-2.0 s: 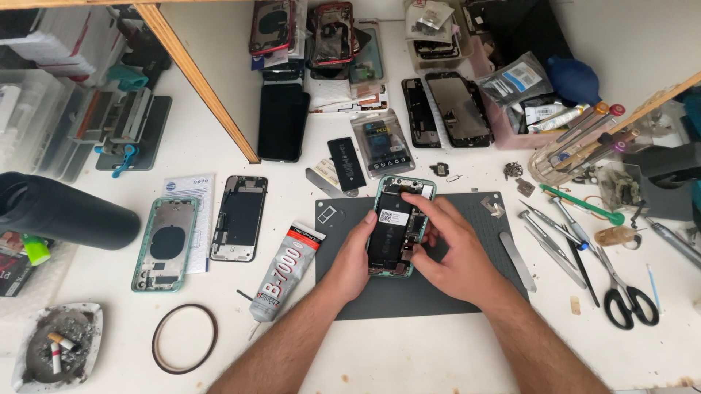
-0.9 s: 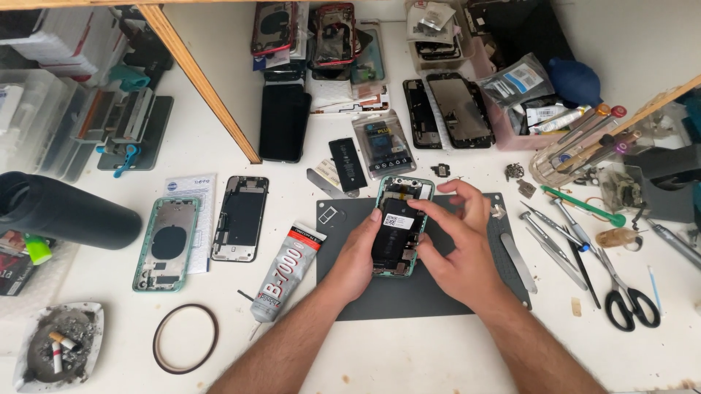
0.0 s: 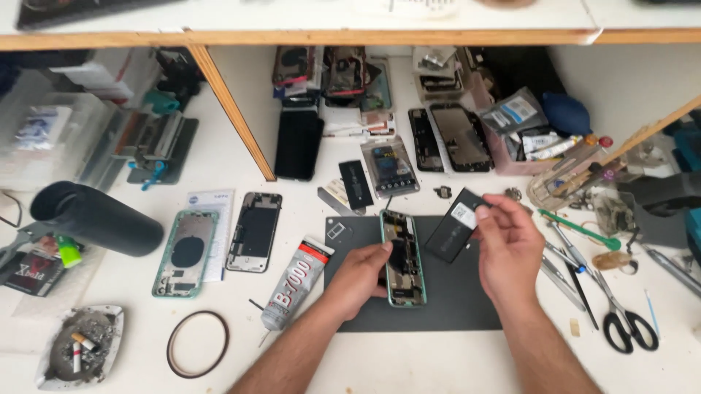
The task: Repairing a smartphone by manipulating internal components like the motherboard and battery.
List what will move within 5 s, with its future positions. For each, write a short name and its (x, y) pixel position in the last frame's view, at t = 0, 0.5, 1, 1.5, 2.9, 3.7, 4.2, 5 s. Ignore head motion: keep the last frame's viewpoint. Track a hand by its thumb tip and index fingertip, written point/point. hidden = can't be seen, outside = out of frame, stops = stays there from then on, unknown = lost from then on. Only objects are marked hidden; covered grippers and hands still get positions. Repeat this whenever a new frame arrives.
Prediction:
black phone battery with white label: (456, 225) (438, 232) (429, 238) (411, 258) (393, 250) (390, 246) (372, 234) (376, 238)
left hand: (387, 244)/(393, 247) (396, 250)/(379, 278) (394, 260)/(376, 272) (425, 279)/(426, 259) (406, 283)/(407, 262) (402, 274)/(406, 240) (390, 255)/(388, 231) (395, 252)/(387, 221)
right hand: (482, 211)/(489, 197) (460, 218)/(463, 205) (448, 222)/(450, 209) (427, 243)/(430, 226) (412, 281)/(413, 272) (410, 281)/(408, 264) (397, 279)/(399, 271) (400, 273)/(397, 264)

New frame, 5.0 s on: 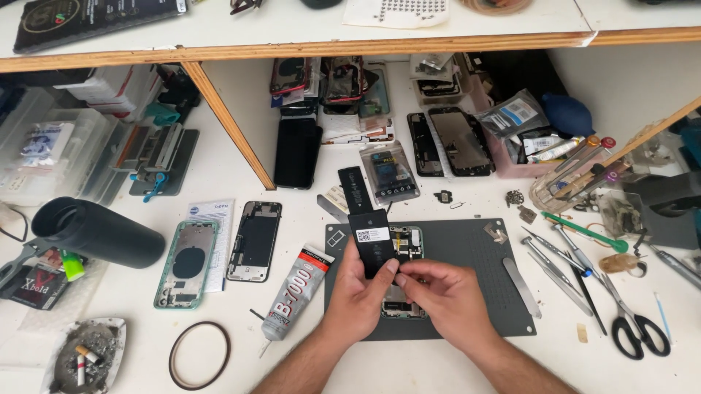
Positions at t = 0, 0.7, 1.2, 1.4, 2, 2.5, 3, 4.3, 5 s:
black phone battery with white label: (375, 245) (372, 238) (372, 237) (370, 238) (393, 247) (399, 257) (398, 266) stops
left hand: (393, 260)/(385, 229) (390, 256)/(384, 225) (386, 255)/(384, 234) (385, 255)/(384, 235) (395, 253)/(401, 233) (399, 269)/(401, 244) (384, 294)/(381, 277) (392, 298)/(392, 281) (390, 297)/(392, 282)
right hand: (400, 280)/(397, 272) (404, 280)/(399, 268) (399, 278)/(397, 271) (396, 280)/(396, 275) (436, 234)/(439, 201) (413, 233)/(406, 220) (408, 239)/(400, 235) (407, 242)/(399, 235) (404, 245)/(397, 237)

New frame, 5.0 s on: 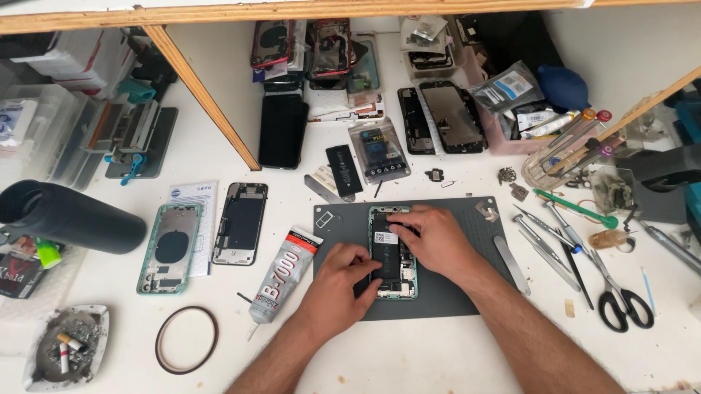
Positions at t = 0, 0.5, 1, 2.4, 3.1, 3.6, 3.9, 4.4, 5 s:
left hand: (379, 279)/(381, 264) (376, 277)/(381, 265) (374, 261)/(363, 244) (386, 245)/(385, 224) (388, 249)/(386, 231) (389, 248)/(387, 231) (390, 249)/(387, 234) (391, 250)/(387, 234) (397, 254)/(388, 242)
right hand: (393, 227)/(386, 218) (393, 228)/(387, 219) (419, 254)/(415, 260) (410, 256)/(412, 218) (406, 255)/(407, 223) stops

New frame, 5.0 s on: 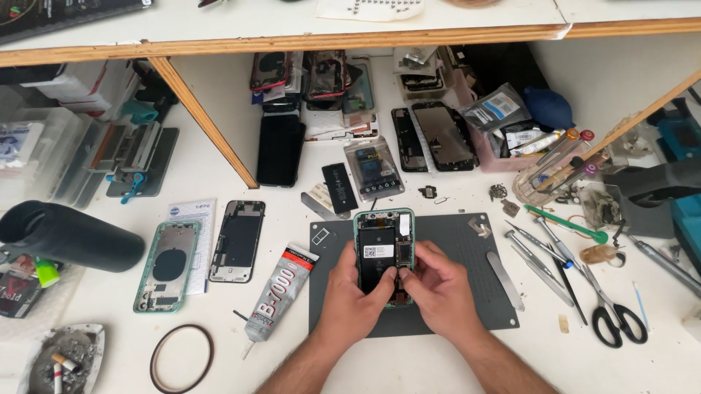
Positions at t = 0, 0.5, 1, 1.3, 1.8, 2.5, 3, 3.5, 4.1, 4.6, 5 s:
left hand: (391, 269)/(382, 257) (393, 273)/(383, 252) (394, 277)/(382, 259) (393, 280)/(383, 252) (393, 282)/(384, 255) (393, 284)/(383, 253) (392, 283)/(385, 246) (383, 269)/(390, 245) stops

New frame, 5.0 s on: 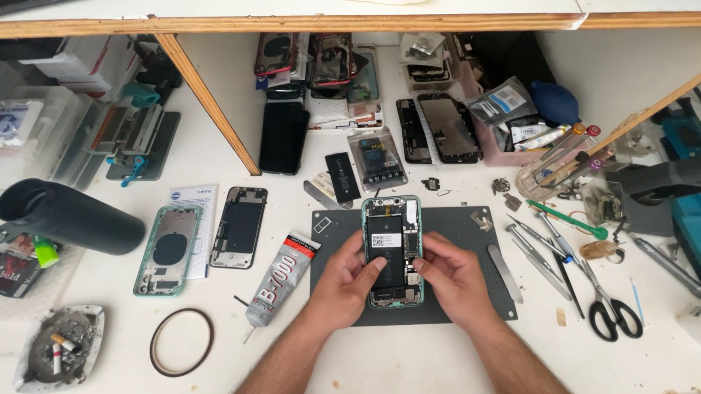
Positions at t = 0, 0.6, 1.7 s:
left hand: (384, 260)/(391, 234) (392, 268)/(389, 219) (380, 247)/(371, 204)
right hand: (413, 262)/(404, 236) (409, 261)/(401, 239) (404, 271)/(398, 254)

